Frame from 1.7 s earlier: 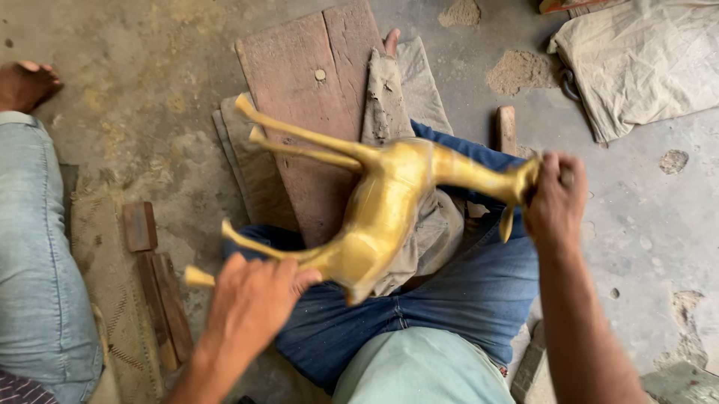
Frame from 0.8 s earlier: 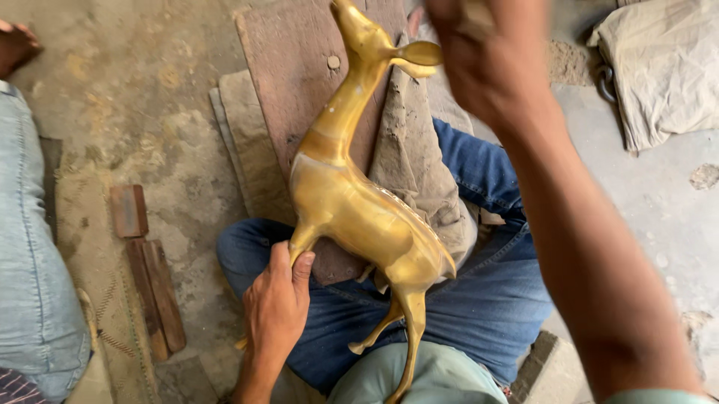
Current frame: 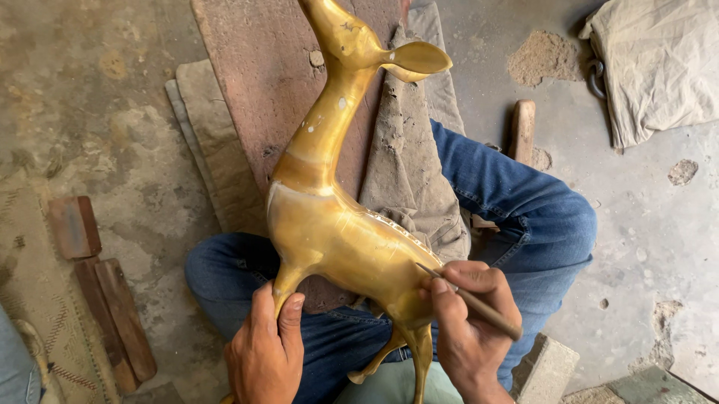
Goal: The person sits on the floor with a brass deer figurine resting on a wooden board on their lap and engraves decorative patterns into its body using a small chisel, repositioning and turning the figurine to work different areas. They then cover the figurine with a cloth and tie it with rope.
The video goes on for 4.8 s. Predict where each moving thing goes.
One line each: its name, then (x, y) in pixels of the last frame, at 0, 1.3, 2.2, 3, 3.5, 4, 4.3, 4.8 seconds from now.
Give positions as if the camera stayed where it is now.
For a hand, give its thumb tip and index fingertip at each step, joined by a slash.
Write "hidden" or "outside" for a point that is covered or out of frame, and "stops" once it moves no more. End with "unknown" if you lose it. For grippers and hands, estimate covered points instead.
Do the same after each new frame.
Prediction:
brass deer figurine: (343, 241) (347, 259) (352, 251) (342, 240) (340, 245) (339, 247) (337, 252) (338, 255)
small metal chisel: (472, 303) (458, 326) (469, 322) (479, 332) (481, 353) (485, 347) (471, 252) (469, 243)
left hand: (298, 295)/(279, 280) (305, 316)/(277, 300) (311, 306)/(284, 293) (299, 296)/(273, 283) (293, 299)/(267, 284) (289, 300)/(263, 286) (288, 303)/(261, 287) (292, 308)/(265, 294)
right hand: (443, 285)/(450, 278) (423, 314)/(434, 305) (433, 333)/(445, 319) (437, 329)/(449, 328) (435, 339)/(445, 340) (438, 350)/(448, 341) (438, 267)/(445, 257) (433, 264)/(441, 257)

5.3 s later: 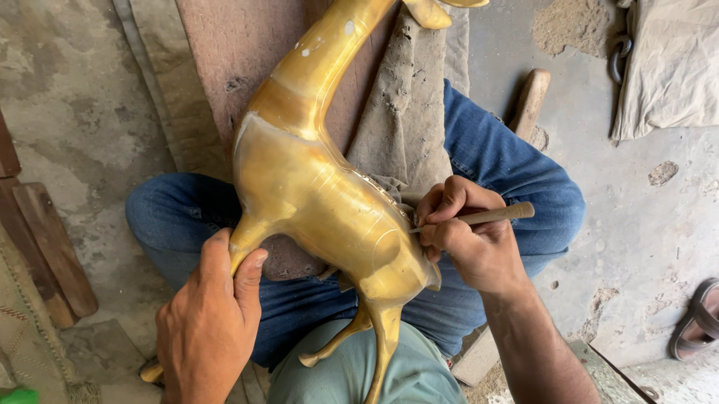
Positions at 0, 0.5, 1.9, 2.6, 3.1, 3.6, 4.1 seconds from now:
brass deer figurine: (317, 204) (316, 206) (327, 202) (325, 186) (341, 184) (394, 204) (393, 186)
small metal chisel: (476, 218) (481, 245) (468, 331) (494, 309) (433, 330) (478, 213) (536, 63)
left hand: (259, 255)/(228, 235) (257, 258)/(225, 240) (262, 248)/(231, 228) (253, 235)/(240, 232) (272, 249)/(278, 242) (454, 384)/(422, 298) (479, 341)/(482, 298)
right hand: (433, 228)/(443, 225) (438, 248)/(450, 246) (425, 299)/(432, 305) (462, 293)/(452, 280) (415, 316)/(386, 295) (607, 194)/(576, 192) (503, 27)/(530, 50)

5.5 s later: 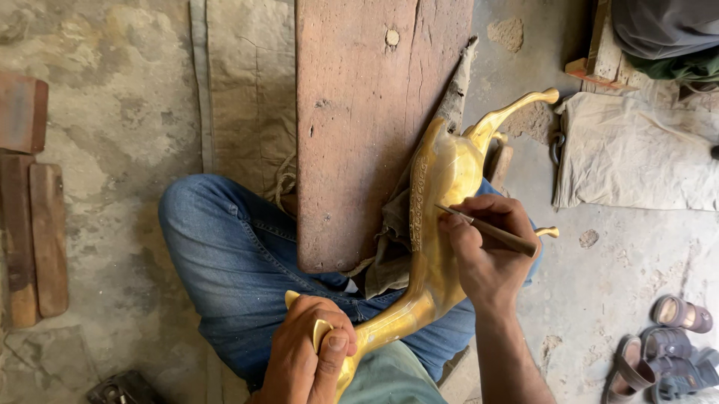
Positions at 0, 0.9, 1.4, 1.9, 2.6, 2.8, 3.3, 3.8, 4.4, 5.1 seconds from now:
brass deer figurine: (440, 230) (438, 221) (438, 218) (436, 219) (446, 222) (444, 223) (444, 224) (440, 233) (409, 234) (407, 237)
small metal chisel: (488, 229) (489, 240) (488, 244) (493, 264) (493, 295) (492, 298) (477, 313) (515, 236) (496, 216) (501, 220)
left hand: (342, 330)/(345, 339) (355, 338)/(357, 348) (359, 338)/(361, 348) (357, 341)/(359, 352) (349, 345)/(351, 359) (347, 343)/(350, 360) (345, 345)/(346, 358) (322, 344)/(327, 348) (272, 367)/(290, 359) (273, 370)/(285, 364)
right hand: (462, 219)/(468, 210) (459, 219)/(472, 224) (450, 229)/(459, 231) (453, 251)/(463, 252) (456, 275)/(467, 277) (456, 276)/(467, 279) (439, 290)/(454, 297) (491, 230)/(493, 223) (464, 212)/(471, 206) (469, 216)/(476, 217)

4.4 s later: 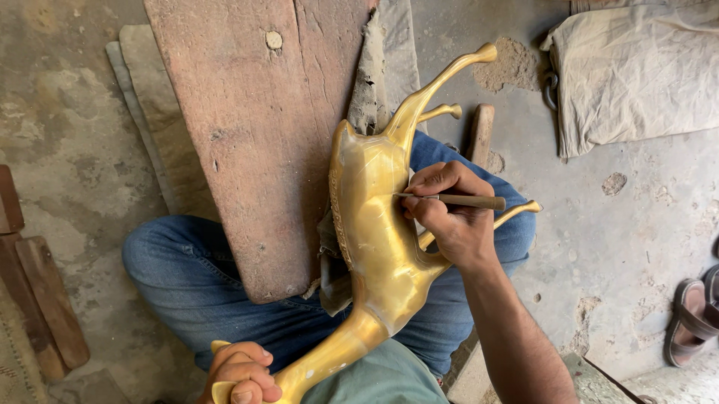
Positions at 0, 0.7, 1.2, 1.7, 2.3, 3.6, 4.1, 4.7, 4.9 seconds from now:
small metal chisel: (452, 200) (460, 203) (464, 218) (462, 231) (469, 245) (457, 302) (448, 301) (441, 308) (442, 313)
left hand: (246, 393)/(264, 382) (247, 395)/(259, 388) (246, 394)/(257, 385) (245, 397)/(258, 387) (248, 392)/(254, 398) (253, 397)/(262, 392) (247, 398)/(261, 389) (250, 397)/(267, 390) (250, 396)/(269, 389)
right hand: (416, 202)/(422, 195) (424, 205)/(431, 205) (429, 215)/(435, 217) (428, 229)/(435, 230) (432, 240)/(443, 242) (428, 281)/(435, 279) (423, 276)/(431, 274) (416, 281)/(423, 284) (414, 285)/(423, 290)

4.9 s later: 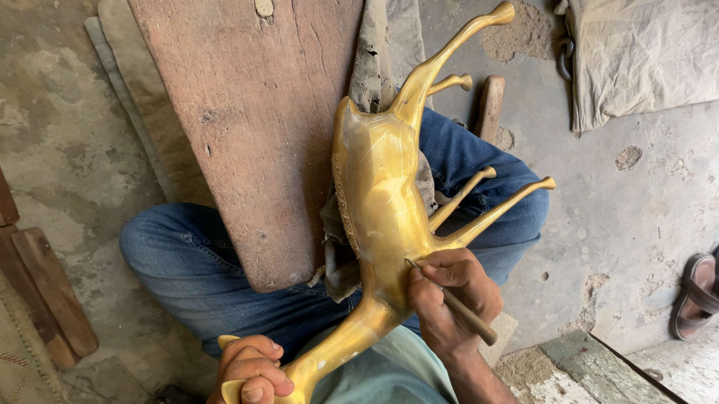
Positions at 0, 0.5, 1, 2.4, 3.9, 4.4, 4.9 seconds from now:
brass deer figurine: (386, 213) (387, 215) (385, 213) (367, 220) (342, 175) (341, 177) (350, 192)
small metal chisel: (453, 302) (448, 322) (435, 326) (431, 316) (482, 89) (557, 216) (557, 223)
left hand: (258, 388)/(276, 380) (259, 376)/(281, 378) (259, 374)/(280, 374) (274, 377)/(292, 375) (322, 324)/(331, 292) (333, 334)/(330, 306) (280, 307)/(272, 287)
right hand: (423, 273)/(433, 279) (417, 287)/(427, 290) (408, 289)/(421, 296) (395, 290)/(406, 291) (449, 78)/(459, 75) (529, 192)/(535, 195) (533, 199)/(538, 205)

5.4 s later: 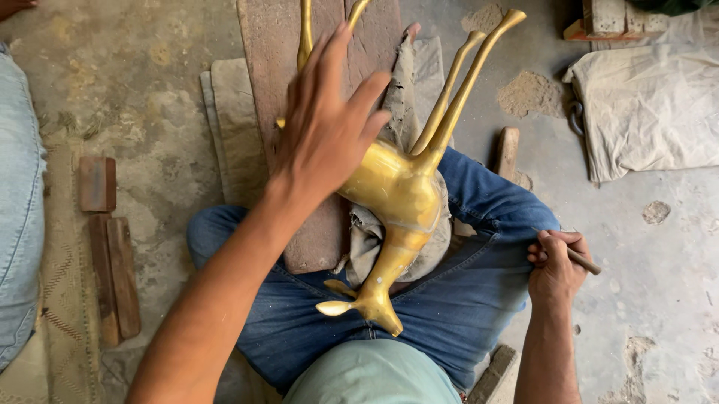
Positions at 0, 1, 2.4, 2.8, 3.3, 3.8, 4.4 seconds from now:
small metal chisel: (571, 255) (573, 257) (456, 207) (458, 207) (458, 214) (454, 214) (451, 220)
left hand: (382, 119)/(378, 85) (387, 90)/(379, 78) (391, 86)/(379, 76) (385, 78)/(380, 77) (382, 77)/(378, 85) stops
right hand: (547, 233)/(554, 238) (548, 235)/(554, 241) (439, 196)/(439, 188) (444, 190)/(445, 190) (442, 197)/(446, 198) (435, 202)/(440, 201) (431, 209)/(433, 206)

